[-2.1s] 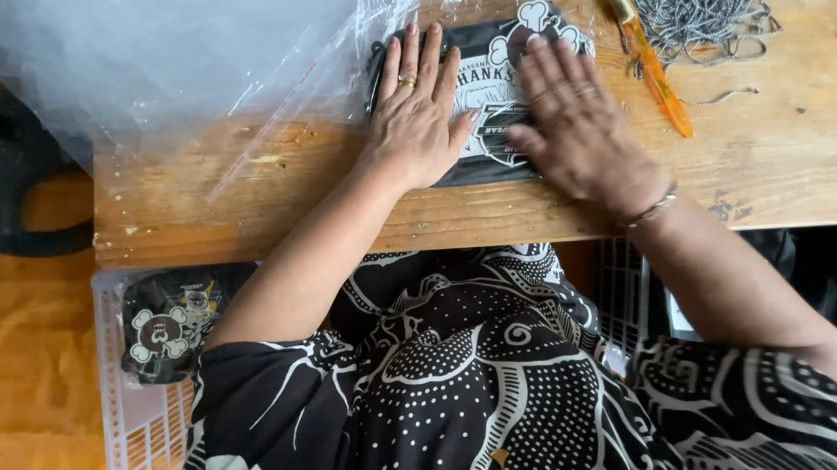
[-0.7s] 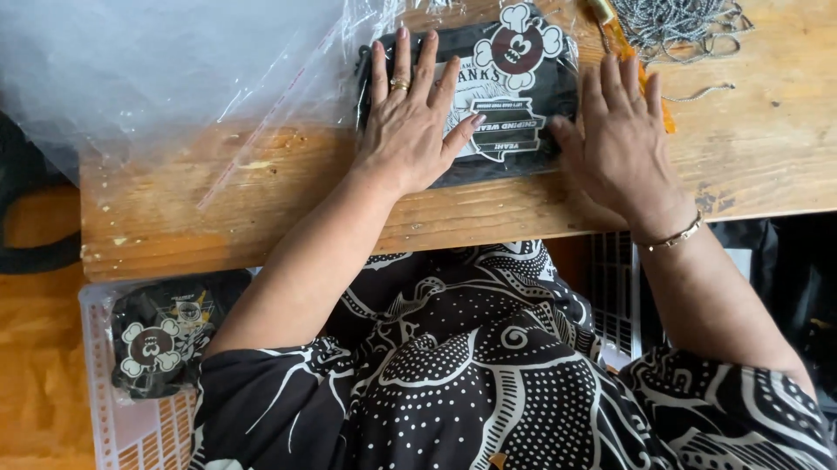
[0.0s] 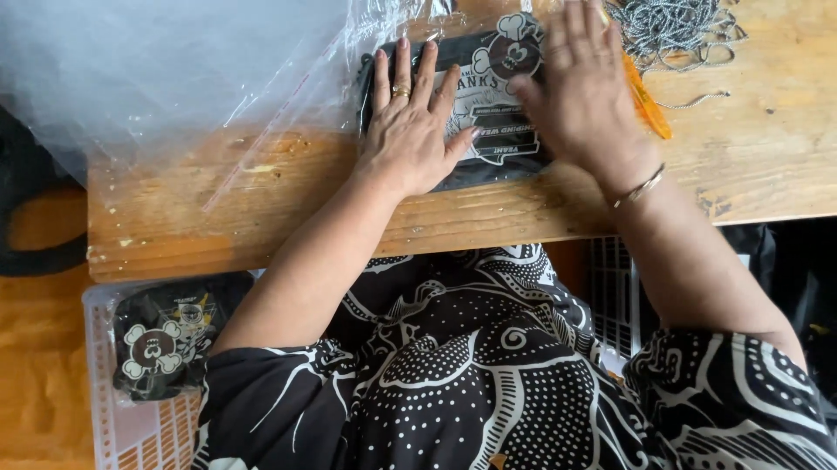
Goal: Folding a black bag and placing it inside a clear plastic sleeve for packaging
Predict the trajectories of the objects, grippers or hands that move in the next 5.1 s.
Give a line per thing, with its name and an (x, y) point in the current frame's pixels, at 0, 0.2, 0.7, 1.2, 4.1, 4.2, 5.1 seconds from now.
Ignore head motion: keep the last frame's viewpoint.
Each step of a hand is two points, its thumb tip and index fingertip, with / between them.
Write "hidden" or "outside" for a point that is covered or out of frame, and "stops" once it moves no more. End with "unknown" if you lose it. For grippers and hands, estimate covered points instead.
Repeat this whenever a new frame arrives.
black bag in clear plastic sleeve: (468, 111) (469, 111) (467, 111) (466, 106) outside (534, 16) (481, 70)
left hand: (479, 127)/(457, 61) (475, 131)/(458, 59) (487, 132)/(459, 60) (437, 66)/(428, 35) (405, 17)/(422, 20) (403, 30)/(420, 37) (361, 76)/(382, 71)
right hand: (512, 78)/(550, 8) (452, 135)/(466, 71) (467, 124)/(493, 48) (542, 56)/outside unknown

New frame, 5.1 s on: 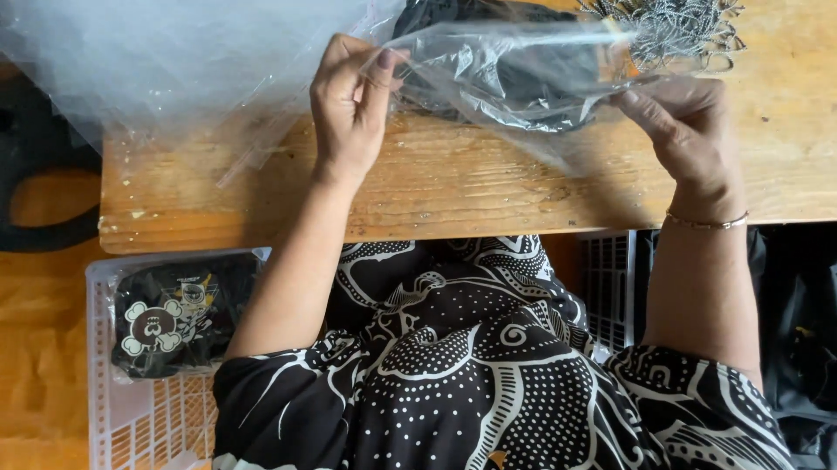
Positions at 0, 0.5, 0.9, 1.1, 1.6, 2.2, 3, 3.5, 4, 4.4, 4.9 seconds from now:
black bag in clear plastic sleeve: (497, 63) (501, 68) (502, 80) (499, 85) (499, 88) (495, 83) (497, 77) (495, 75) stops
left hand: (383, 60)/(403, 59) (387, 76)/(414, 81) (384, 65)/(416, 87) (379, 54)/(412, 87) (385, 53)/(406, 95) (389, 53)/(399, 81) (387, 55)/(406, 79) (383, 56)/(406, 68) (371, 42)/(388, 49) (391, 51)/(382, 59) (478, 50)/(465, 41)
right hand: (626, 97)/(616, 97) (641, 98)/(648, 90) (653, 68)/(636, 83) (650, 56)/(633, 81) (635, 67)/(614, 60) (593, 51)/(598, 74) (656, 39)/(651, 56) (632, 95)/(622, 28) (589, 69)/(598, 79) (594, 61)/(596, 78) (592, 71)/(610, 60)

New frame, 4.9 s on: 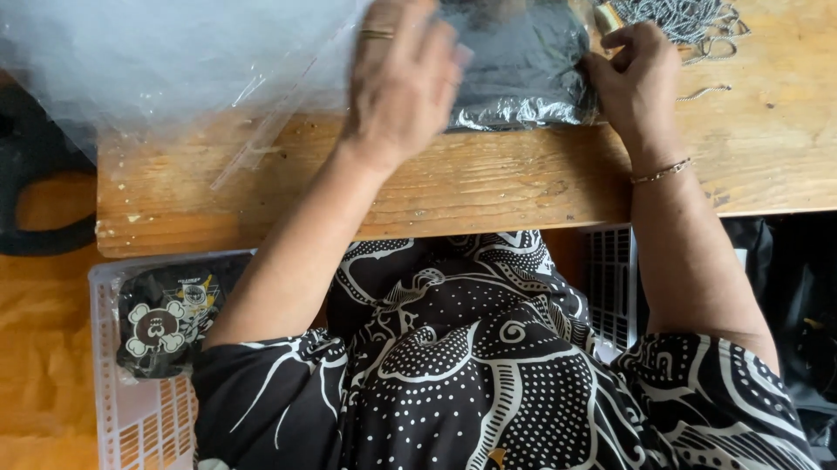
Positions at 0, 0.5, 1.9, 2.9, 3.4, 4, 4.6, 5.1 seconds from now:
black bag in clear plastic sleeve: (487, 63) (489, 63) (480, 60) (481, 62) (481, 62) (484, 110) stops
left hand: (469, 44)/(456, 34) (478, 71)/(476, 29) (477, 74)/(472, 27) (476, 76)/(471, 30) (474, 69)/(470, 32) (480, 115)/(461, 76) (462, 116)/(457, 47) (474, 115)/(457, 46)
right hand: (590, 60)/(608, 49) (596, 9)/outside (484, 64)/(496, 6) (481, 67)/(495, 9) (481, 73)/(494, 9) (481, 135)/(494, 62) (447, 118)/(458, 57) (459, 110)/(483, 40)

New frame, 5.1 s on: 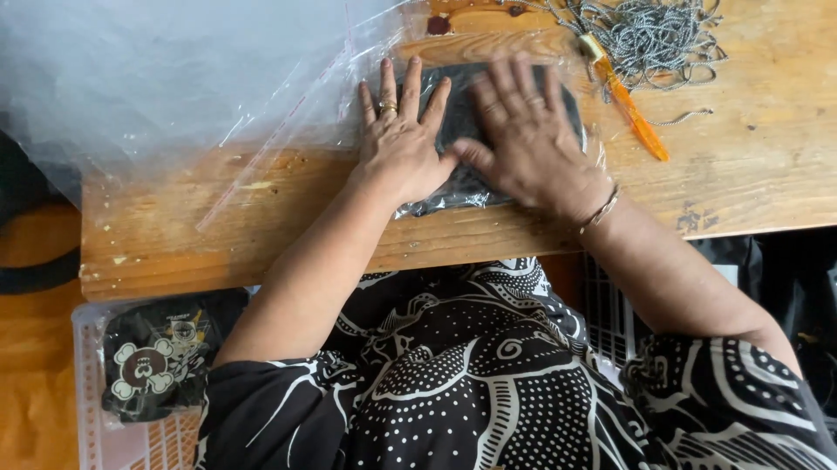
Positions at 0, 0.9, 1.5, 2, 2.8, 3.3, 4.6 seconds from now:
black bag in clear plastic sleeve: (475, 136) (477, 134) (483, 136) (481, 134) (538, 53) (491, 123) (484, 113)
left hand: (465, 145)/(446, 77) (539, 128)/(503, 69) (452, 116)/(413, 58) (436, 119)/(424, 69) (429, 60)/(447, 60) (436, 158)/(445, 136) (510, 88)/(483, 36)
right hand: (450, 143)/(471, 73) (498, 129)/(510, 66) (492, 131)/(511, 66) (495, 128)/(511, 64) (616, 127)/(615, 115) (554, 159)/(544, 129) (465, 129)/(464, 57)

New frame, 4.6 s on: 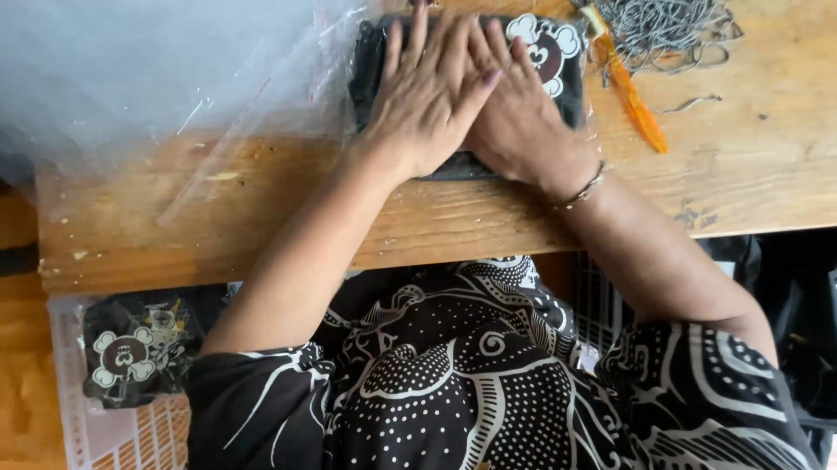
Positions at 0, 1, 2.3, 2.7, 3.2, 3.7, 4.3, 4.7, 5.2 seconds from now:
left hand: (493, 74)/(469, 10) (491, 104)/(458, 28) (482, 100)/(426, 19) (476, 93)/(433, 38) (460, 90)/(432, 30) (481, 79)/outside (480, 82)/(445, 17) (450, 73)/(442, 8) (479, 94)/(435, 29)
right hand: (449, 114)/(448, 33) (501, 56)/outside (505, 57)/outside (461, 91)/outside (492, 69)/outside (468, 71)/outside (480, 63)/outside (473, 75)/outside (476, 64)/outside

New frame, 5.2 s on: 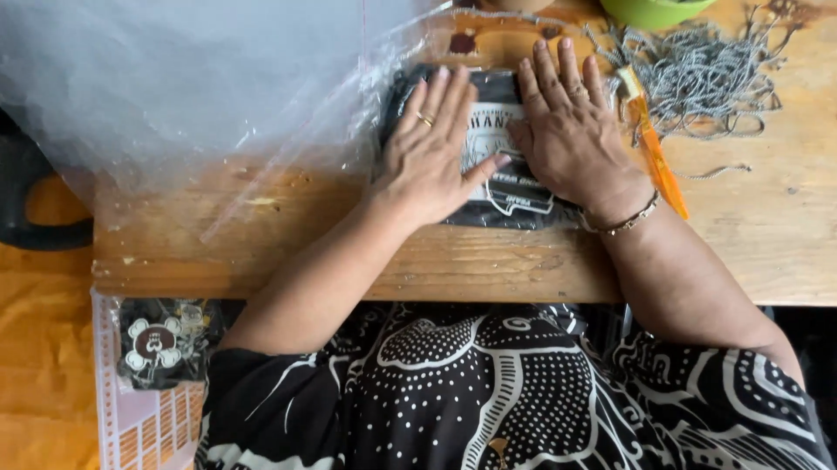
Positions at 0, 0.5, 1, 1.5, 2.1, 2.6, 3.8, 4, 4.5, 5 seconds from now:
left hand: (508, 154)/(472, 82) (513, 151)/(473, 78) (491, 127)/(461, 68) (475, 123)/(458, 53) (476, 115)/(463, 58) (478, 120)/(472, 70) (512, 136)/(465, 59) (518, 154)/(486, 80) (505, 140)/(479, 79) (527, 160)/(494, 92)
right hand: (508, 123)/(521, 60) (506, 124)/(519, 60) (486, 142)/(488, 76) (443, 216)/(437, 152) (438, 226)/(430, 180) (474, 155)/(466, 129) (479, 172)/(480, 107) (478, 170)/(479, 105) (493, 135)/(505, 72) (496, 142)/(506, 76)

